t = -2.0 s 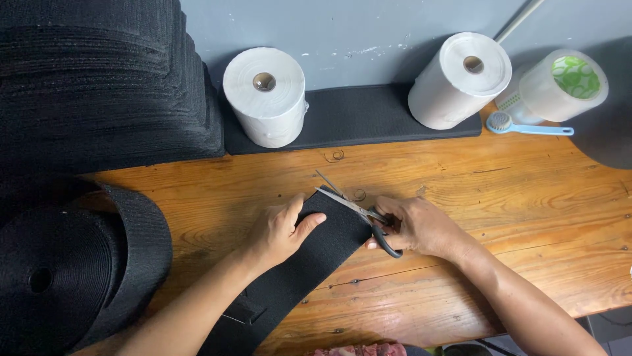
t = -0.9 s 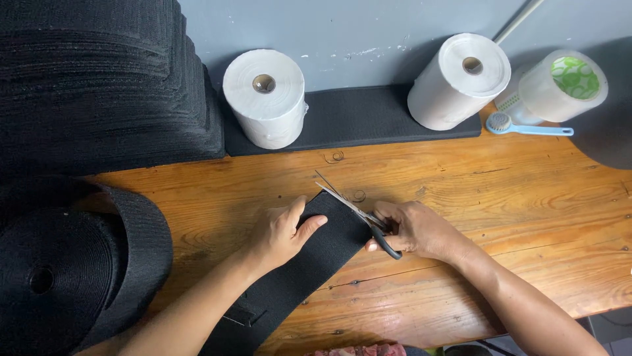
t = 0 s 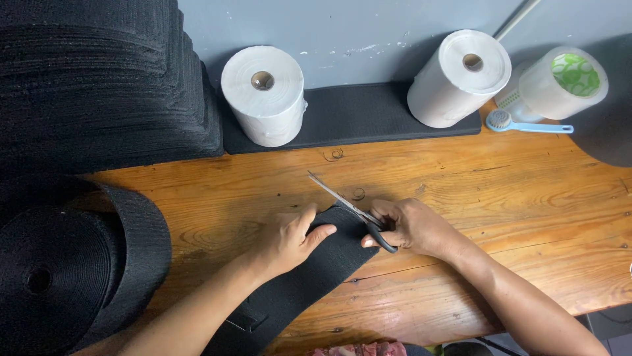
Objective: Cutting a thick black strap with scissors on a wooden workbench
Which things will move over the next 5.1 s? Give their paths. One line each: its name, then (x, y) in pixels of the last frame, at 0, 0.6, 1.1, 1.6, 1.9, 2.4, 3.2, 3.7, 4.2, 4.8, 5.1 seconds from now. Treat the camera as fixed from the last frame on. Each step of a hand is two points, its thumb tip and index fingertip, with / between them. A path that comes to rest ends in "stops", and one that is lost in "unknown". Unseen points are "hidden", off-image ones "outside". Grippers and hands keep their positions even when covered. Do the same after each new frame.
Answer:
black-handled scissors: (359, 213) (386, 182) (373, 195) (385, 186) (383, 188) (376, 194) (381, 205) (367, 209) (385, 180) (378, 185) (379, 184)
thick black strap: (288, 283) (288, 276) (291, 276) (289, 276) (290, 275) (287, 271) (286, 270) (286, 272) (287, 271) (277, 284) (281, 284)
left hand: (331, 227)/(314, 223) (325, 218)/(310, 218) (326, 219)/(311, 220) (322, 214)/(309, 219) (322, 213)/(306, 220) (319, 210)/(302, 216) (317, 206)/(301, 218) (318, 208)/(302, 217) (321, 208)/(301, 219) (323, 205)/(309, 217) (326, 205)/(309, 215)
right hand: (363, 242)/(384, 229) (374, 208)/(379, 204) (364, 222)/(371, 219) (381, 215)/(387, 215) (380, 214)/(387, 216) (378, 224)/(388, 220) (385, 241)/(391, 224) (384, 237)/(387, 231) (359, 222)/(362, 205) (362, 216)/(370, 202) (364, 217)/(372, 201)

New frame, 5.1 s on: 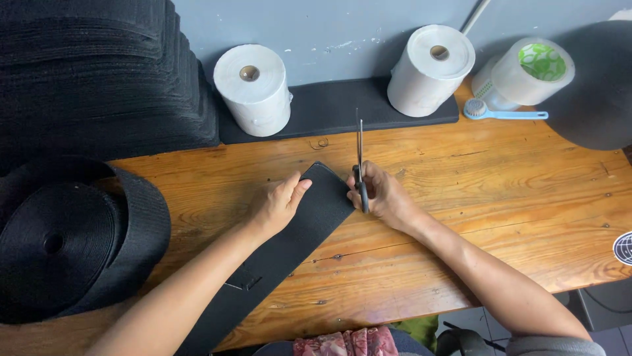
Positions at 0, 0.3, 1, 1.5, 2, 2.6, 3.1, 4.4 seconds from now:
black-handled scissors: (360, 167) (361, 172) (364, 174) (364, 174) (368, 181) (354, 185) (350, 182) (349, 186)
thick black strap: (269, 256) (272, 249) (283, 240) (285, 239) (285, 232) stops
right hand: (347, 197)/(355, 183) (347, 201)/(353, 189) (350, 201)/(353, 188) (352, 201)/(357, 191) (366, 200)/(376, 207) (356, 202)/(368, 208) (350, 199)/(364, 207) (351, 210)/(370, 210)

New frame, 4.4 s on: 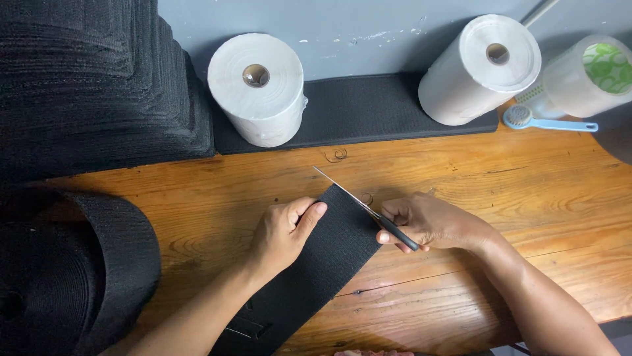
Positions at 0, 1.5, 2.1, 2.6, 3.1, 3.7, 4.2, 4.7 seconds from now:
black-handled scissors: (372, 213) (370, 211) (367, 210) (367, 208) (379, 204) (373, 201) stops
right hand: (376, 244)/(397, 243) (374, 241)/(393, 240) (372, 239)/(390, 237) (371, 238)/(390, 237) (391, 233)/(396, 221) (385, 235)/(394, 219) stops

